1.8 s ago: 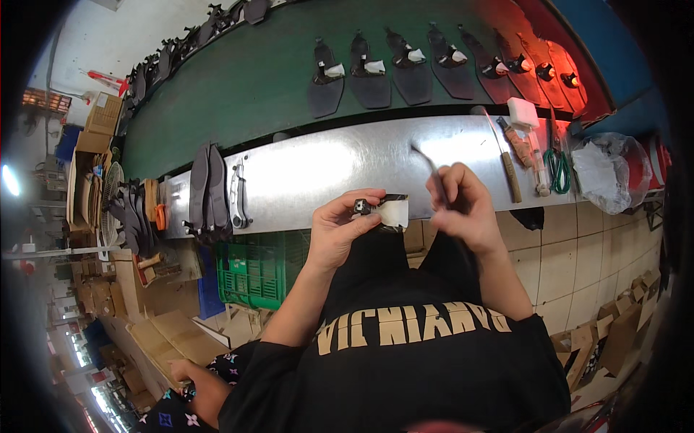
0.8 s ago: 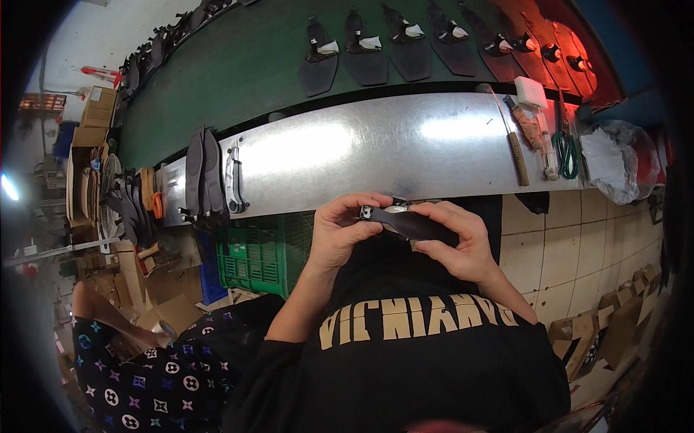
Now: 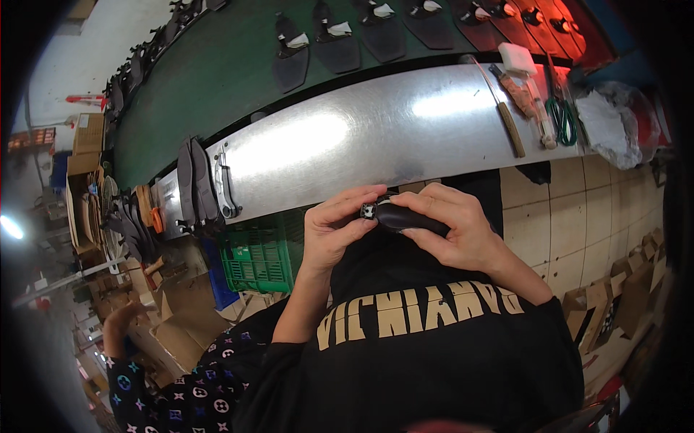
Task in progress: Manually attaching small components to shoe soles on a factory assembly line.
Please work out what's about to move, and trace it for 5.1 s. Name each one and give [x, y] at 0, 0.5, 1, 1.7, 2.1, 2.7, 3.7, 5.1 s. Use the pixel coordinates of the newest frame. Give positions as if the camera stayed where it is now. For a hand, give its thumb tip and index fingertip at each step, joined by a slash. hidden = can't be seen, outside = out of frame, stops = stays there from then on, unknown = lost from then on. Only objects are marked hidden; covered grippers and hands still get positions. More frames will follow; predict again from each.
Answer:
black shoe sole: [418, 221] [410, 231] [419, 215] [418, 224] [408, 214] [416, 221] [432, 243] [411, 145]
small black shoe heel: [373, 211] [373, 227] [384, 206] [383, 204] [374, 199] [375, 223] [364, 241] [356, 205]
thin metal tool with brown handle: [503, 111] [503, 111] [503, 111] [503, 111] [503, 111] [503, 111] [503, 111] [383, 216]
left hand: [372, 224]/[373, 195] [365, 236]/[376, 207] [373, 223]/[385, 189] [376, 217]/[386, 187] [372, 215]/[383, 184] [376, 211]/[390, 200] [381, 221]/[383, 220] [315, 172]/[356, 179]
right hand: [415, 230]/[402, 199] [409, 240]/[399, 205] [409, 228]/[402, 200] [407, 239]/[406, 219] [405, 233]/[404, 219] [410, 222]/[421, 212] [414, 227]/[411, 223] [390, 223]/[381, 193]

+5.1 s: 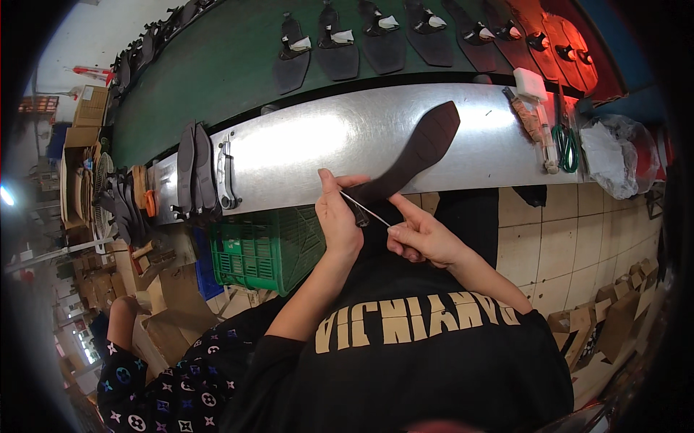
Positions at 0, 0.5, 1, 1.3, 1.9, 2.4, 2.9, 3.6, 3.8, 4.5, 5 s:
black shoe sole: [418, 155] [423, 173] [420, 152] [274, 176] [298, 121] [347, 122] [385, 142] [197, 155] stops
small black shoe heel: [357, 209] [346, 212] [335, 202] [350, 210] [338, 202] [332, 205] [356, 215] [180, 209] stops
black shoe sole: [291, 61] [291, 61] [291, 61] [291, 61] [291, 61] [291, 61] [291, 61] [291, 61] [291, 61] [263, 37] [435, 162]
small black shoe heel: [295, 47] [295, 47] [295, 47] [295, 47] [295, 47] [295, 47] [295, 47] [295, 47] [295, 47] [267, 45] [385, 188]
thin metal tool with brown handle: [384, 222] [391, 211] [368, 246] [377, 217] [373, 232] [374, 198] [391, 220] [500, 114] [515, 121] [517, 129] [517, 129]
left hand: [321, 172]/[361, 183] [287, 194]/[354, 196] [281, 166]/[338, 186] [308, 163]/[332, 190] [298, 156]/[329, 177] [294, 159]/[343, 156] [339, 157]/[373, 181] [163, 163]/[164, 165] [194, 100]/[186, 98] [277, 59]/[268, 54] [374, 195]/[379, 178]
right hand: [391, 230]/[384, 199] [398, 220]/[389, 212] [390, 248]/[379, 242] [388, 226]/[392, 224] [383, 245]/[385, 242] [386, 210]/[385, 211] [401, 233]/[401, 231] [510, 137]/[505, 117] [519, 134]/[518, 112] [534, 136]/[539, 110] [453, 162]/[432, 138]

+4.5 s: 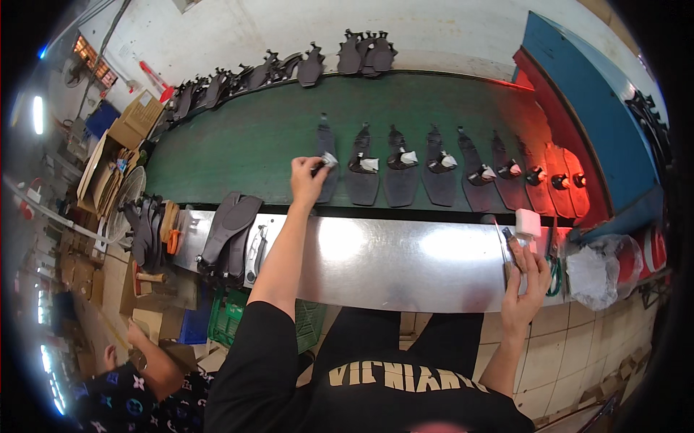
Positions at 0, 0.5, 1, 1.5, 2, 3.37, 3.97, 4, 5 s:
black shoe sole: [325, 160] [428, 295] [409, 328] [404, 335] [405, 337] [407, 350] [411, 341] [410, 343] [405, 347]
small black shoe heel: [324, 162] [389, 308] [376, 321] [372, 321] [372, 323] [385, 339] [390, 330] stops
left hand: [325, 167]/[318, 160] [379, 309]/[386, 298] [369, 322]/[375, 305] [369, 328]/[375, 310] [370, 330]/[377, 312] [368, 342]/[385, 327] [369, 337]/[390, 317] [369, 337]/[390, 316] [373, 332]/[390, 314]
right hand: [516, 272]/[524, 251] [441, 297]/[431, 276] [410, 347]/[414, 318] [410, 353]/[407, 323] [410, 354]/[407, 324] [408, 358]/[404, 331] [404, 351]/[402, 330] [404, 351]/[401, 332] [394, 356]/[398, 343]

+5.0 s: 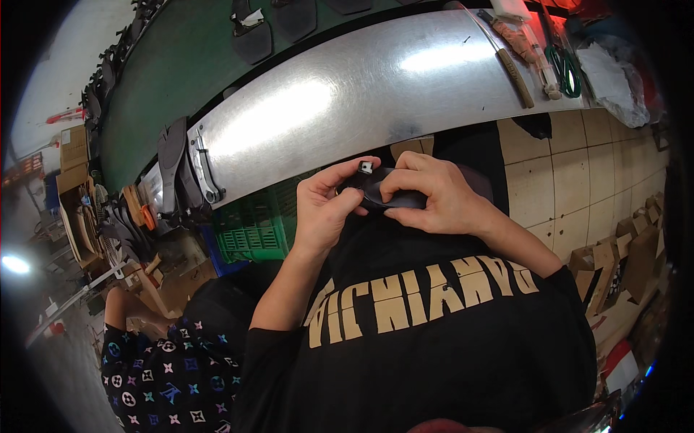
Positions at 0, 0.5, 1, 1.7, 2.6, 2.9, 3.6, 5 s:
black shoe sole: [172, 158] [172, 158] [172, 158] [172, 158] [342, 98] [365, 95] [417, 111] [285, 114]
small black shoe heel: [170, 214] [170, 214] [170, 214] [170, 214] [333, 178] [345, 185] [333, 182] [331, 191]
black shoe sole: [406, 197] [400, 194] [404, 201] [407, 199] [338, 98] [362, 95] [412, 112] [283, 114]
small black shoe heel: [365, 175] [361, 197] [368, 206] [362, 211] [326, 180] [338, 188] [320, 188] [326, 194]
thin metal tool with brown handle: [503, 57] [503, 57] [503, 57] [503, 57] [383, 170] [371, 174] [373, 166] [355, 194]
left hand: [355, 193]/[366, 159] [348, 178]/[362, 153] [374, 191]/[381, 181] [372, 192]/[374, 189] [306, 149]/[326, 145] [321, 146]/[343, 146] [263, 169]/[322, 166] [265, 144]/[322, 151]
right hand: [396, 215]/[392, 195] [397, 201]/[393, 187] [399, 200]/[408, 190] [398, 197]/[400, 191] [400, 168]/[380, 137] [379, 178]/[362, 154] [380, 178]/[355, 169] [368, 202]/[375, 201]

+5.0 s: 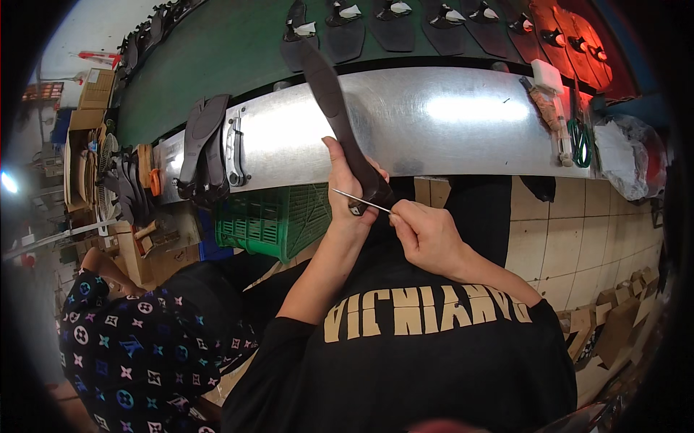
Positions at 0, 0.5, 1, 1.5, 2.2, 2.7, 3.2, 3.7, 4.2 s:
black shoe sole: [338, 121] [358, 108] [202, 131] stops
small black shoe heel: [365, 201] [339, 193] [188, 175] stops
black shoe sole: [338, 121] [358, 108] [202, 131] stops
small black shoe heel: [365, 201] [339, 193] [188, 175] stops
black shoe sole: [297, 40] [297, 40] [297, 40] [297, 40] [365, 77] [449, 153] [430, 185] [426, 186] [428, 195]
small black shoe heel: [300, 30] [300, 30] [300, 30] [298, 38] [344, 59] [399, 177] [383, 172] [381, 173] [384, 186]
thin metal tool with brown handle: [385, 210] [406, 180] [485, 124] [522, 108] [531, 120] stops
left hand: [316, 142]/[366, 164] [313, 128]/[350, 145] [162, 144]/[161, 148] [294, 33]/[283, 27] [342, 68]/[338, 57] [386, 172]/[391, 151] [379, 176]/[383, 149] [380, 181]/[383, 152] [384, 195]/[390, 166]
right hand: [395, 219]/[402, 219] [422, 193]/[420, 198] [495, 140]/[488, 133] [526, 128]/[529, 102] [472, 125]/[465, 114] [444, 181]/[465, 159] [429, 210]/[429, 160] stops

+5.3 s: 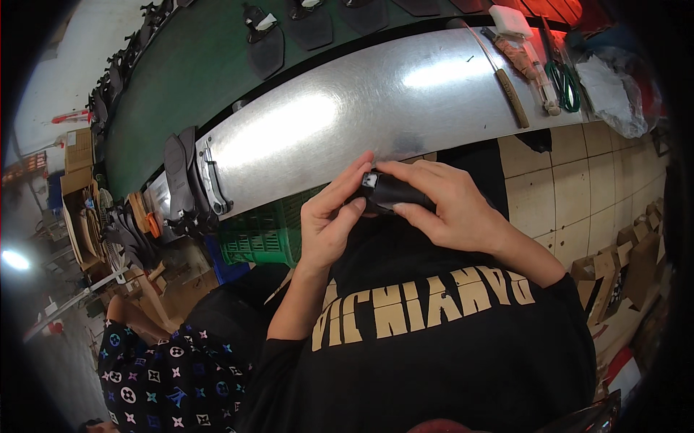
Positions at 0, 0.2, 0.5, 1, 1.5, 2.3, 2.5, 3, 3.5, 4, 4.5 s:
black shoe sole: [177, 173] [177, 173] [177, 173] [177, 173] [177, 173] [177, 173] [177, 173] [177, 173] [364, 120] [382, 103] [415, 124]
small black shoe heel: [178, 223] [178, 223] [178, 223] [178, 223] [178, 223] [178, 223] [178, 223] [178, 223] [337, 191] [350, 198] [355, 188]
black shoe sole: [407, 195] [409, 200] [405, 203] [409, 208] [402, 198] [406, 212] [405, 214] [423, 221] [359, 121] [376, 105] [405, 129]
small black shoe heel: [370, 185] [371, 182] [375, 190] [376, 188] [367, 185] [366, 221] [362, 220] [365, 235] [333, 194] [344, 202] [345, 194]
thin metal tool with brown handle: [502, 78] [502, 78] [502, 78] [502, 78] [502, 78] [502, 78] [502, 78] [502, 78] [486, 67] [382, 194] [381, 203]
left hand: [360, 206]/[367, 170] [359, 203]/[367, 165] [367, 209]/[374, 173] [368, 203]/[373, 170] [360, 197]/[373, 164] [375, 202]/[381, 198] [371, 202]/[375, 202] [361, 211]/[364, 199] [318, 177]/[331, 163] [333, 158]/[353, 158] [292, 169]/[347, 166]
right hand: [403, 208]/[389, 175] [402, 208]/[393, 194] [402, 218]/[395, 207] [399, 226]/[398, 211] [398, 221]/[395, 212] [397, 215]/[410, 206] [393, 215]/[398, 202] [392, 206]/[396, 198] [492, 90]/[493, 72] [389, 202]/[371, 168] [388, 211]/[374, 175]

